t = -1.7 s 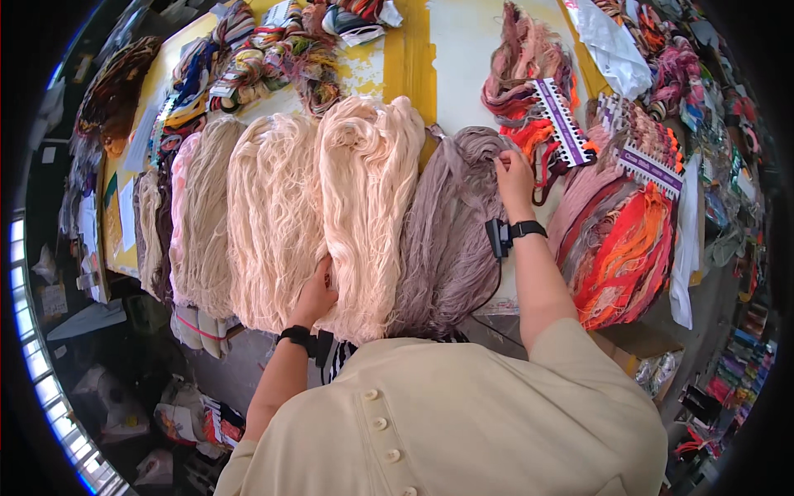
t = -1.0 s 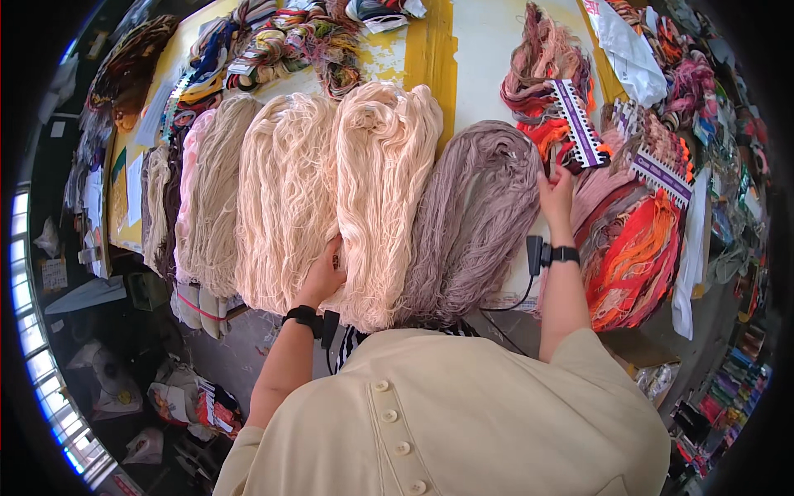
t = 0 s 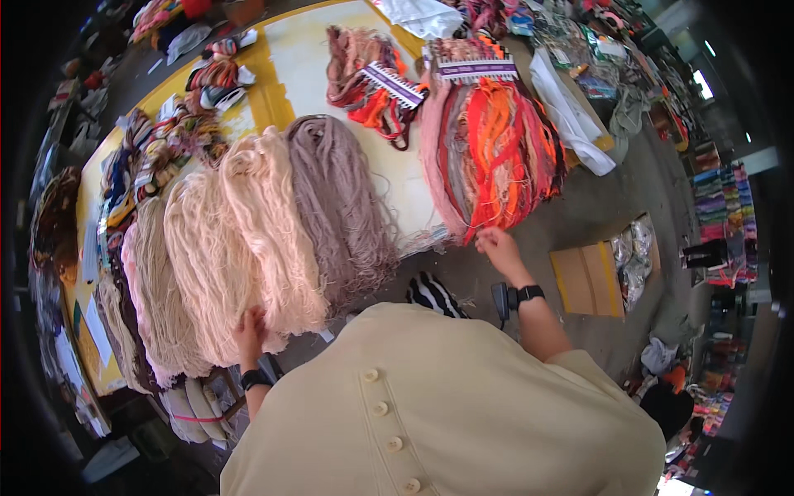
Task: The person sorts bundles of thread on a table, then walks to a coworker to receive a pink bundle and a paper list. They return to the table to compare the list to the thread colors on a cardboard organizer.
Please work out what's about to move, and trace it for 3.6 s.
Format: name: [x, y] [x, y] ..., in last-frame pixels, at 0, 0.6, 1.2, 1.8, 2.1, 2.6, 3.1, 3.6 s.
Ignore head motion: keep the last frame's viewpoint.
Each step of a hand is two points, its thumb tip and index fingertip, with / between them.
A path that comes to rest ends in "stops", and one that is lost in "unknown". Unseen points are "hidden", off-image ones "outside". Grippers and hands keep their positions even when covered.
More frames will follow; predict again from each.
long thread organizer card with orange and red threads: [489, 136] [489, 136] [486, 126] [496, 127] [509, 122] [497, 131] [509, 124] [509, 124]
white plastic bag with printing: [568, 112] [568, 112] [568, 112] [568, 112] [568, 112] [568, 112] [567, 120] [565, 136]
left hand: [249, 311]/[256, 308] [382, 169]/[388, 181] [443, 90]/[431, 84] [444, 83]/[453, 91] [464, 86]/[474, 92] [463, 101]/[450, 98] [545, 104]/[543, 101] [581, 136]/[577, 124]
right hand: [481, 240]/[479, 236] [532, 133]/[532, 122] [549, 144]/[545, 136] [543, 83]/[531, 89] [542, 85]/[534, 88] [534, 100]/[535, 97] [580, 167]/[586, 161] [629, 197]/[629, 190]

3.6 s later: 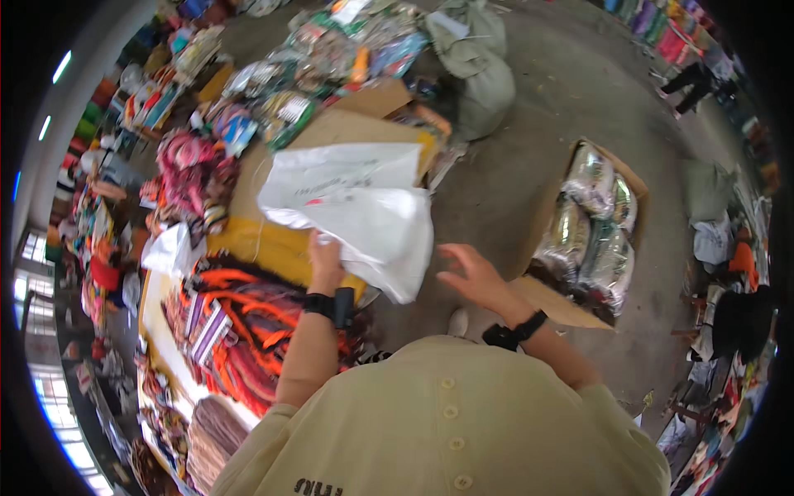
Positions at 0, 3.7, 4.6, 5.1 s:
left hand: [333, 240]/[323, 223] outside outside outside
right hand: [445, 280]/[444, 257] outside outside outside

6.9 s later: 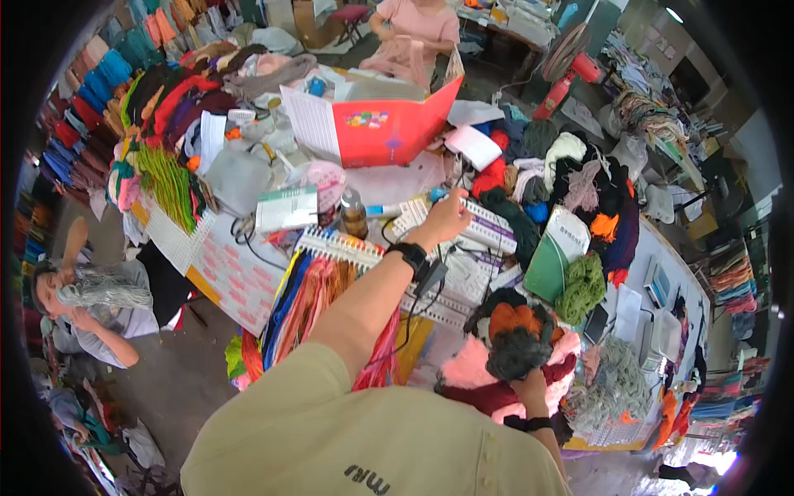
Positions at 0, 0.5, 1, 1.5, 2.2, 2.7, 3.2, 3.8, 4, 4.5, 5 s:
pink thread bundle: [407, 60] [407, 60] [407, 60] [407, 60] [407, 60] [464, 55] [487, 99] [471, 109] [459, 100] [467, 88] [484, 107]
printed paper list: [475, 112] [475, 112] [475, 112] [475, 112] [475, 112] [475, 112] [475, 112] [475, 112] [495, 81] [504, 63] [516, 79]
left hand: [467, 215]/[460, 194] [471, 214]/[466, 197] [467, 217]/[462, 201] [458, 112]/[439, 92] [489, 73]/[472, 72] [476, 50]/[455, 56] [501, 84]/[501, 87] [502, 79]/[495, 87] [490, 75]/[485, 86] [488, 58]/[489, 74] [507, 93]/[503, 97]
right hand: [509, 382]/[526, 370] [506, 379]/[520, 373] [508, 376]/[520, 370] [504, 377]/[515, 372] [506, 381]/[515, 378] [502, 382]/[506, 383] [506, 385]/[511, 385] unknown

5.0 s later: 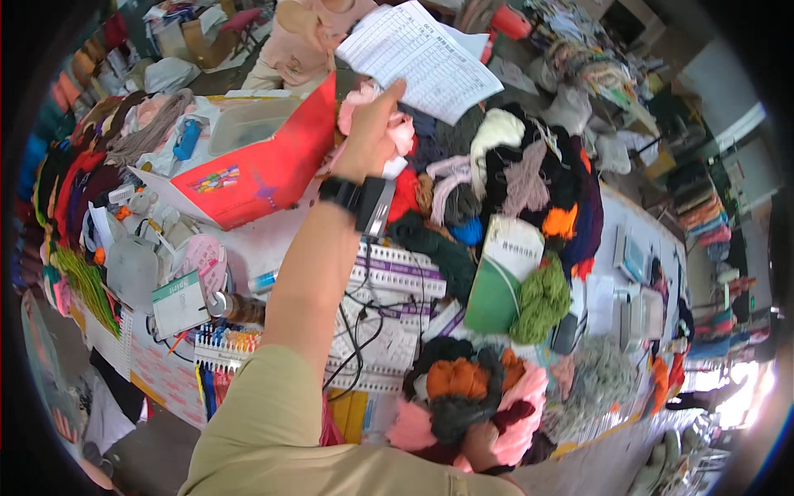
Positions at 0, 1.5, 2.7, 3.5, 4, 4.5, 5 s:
pink thread bundle: [366, 122] outside outside outside outside outside outside
printed paper list: [419, 60] outside outside outside hidden hidden hidden
left hand: [404, 86]/[400, 94] outside outside outside outside outside unknown
right hand: [467, 434]/[470, 433] outside outside outside unknown

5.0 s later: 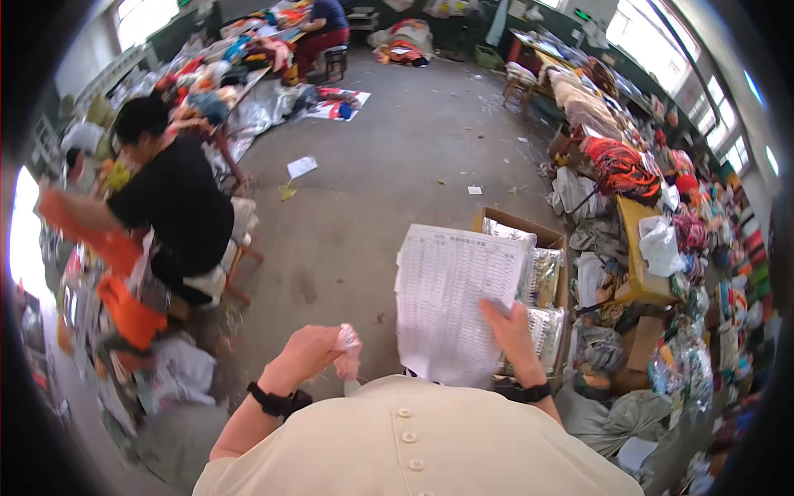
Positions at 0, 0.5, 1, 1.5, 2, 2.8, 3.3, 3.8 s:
pink thread bundle: [347, 353] [383, 154] [440, 81] [491, 63] [507, 50] [548, 36] [562, 64] [562, 64]
printed paper list: [457, 301] [459, 135] [498, 85] [538, 71] [537, 57] [576, 67] [582, 74] [580, 72]
left hand: [346, 347]/[348, 339] [374, 141]/[370, 138] [442, 70]/[444, 67] [483, 50]/[483, 48] [506, 42]/[507, 41] [547, 26]/[547, 25] [575, 71]/[575, 73] [582, 71]/[582, 74]
right hand: [484, 304]/[482, 299] [472, 138]/[472, 132] [512, 90]/[512, 88] [545, 79]/[546, 75] [546, 61]/[545, 59] [580, 68]/[581, 69] [585, 71]/[587, 75] [584, 73]/[584, 77]

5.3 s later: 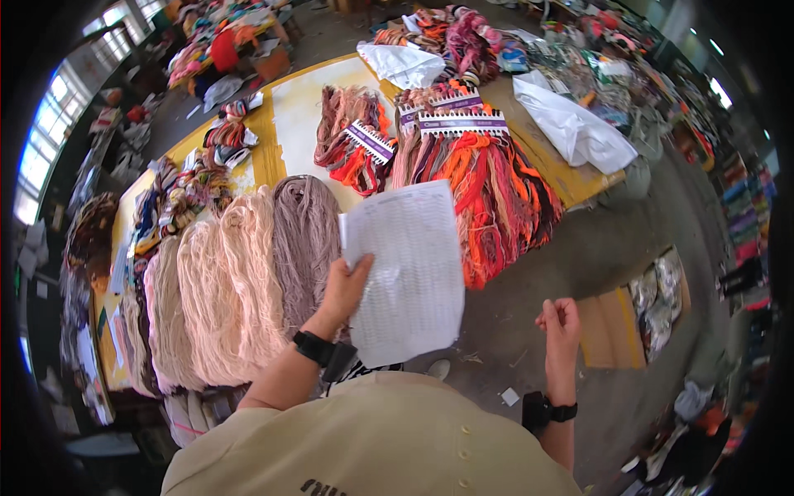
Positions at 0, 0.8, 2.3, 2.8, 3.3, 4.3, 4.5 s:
long thread organizer card with orange and red threads: [486, 186] [470, 172] [482, 172] stops
short thread organizer card with red and brown threads: [356, 140] [356, 140] outside [642, 67] [506, 123] [522, 119] [516, 124]
printed paper list: [402, 272] [385, 215] [356, 212] [457, 130] [445, 105] stops
left hand: [369, 259]/[375, 262] [355, 229]/[362, 230] [330, 232]/[336, 235] [433, 122]/[419, 124] [475, 114]/[474, 115] [498, 107]/[488, 101] [484, 116]/[478, 116]
right hand: [547, 301]/[545, 310] [492, 125]/[492, 131] outside [662, 49]/[657, 44] [516, 91]/[509, 91] [564, 124]/[560, 120] [561, 127]/[556, 120]

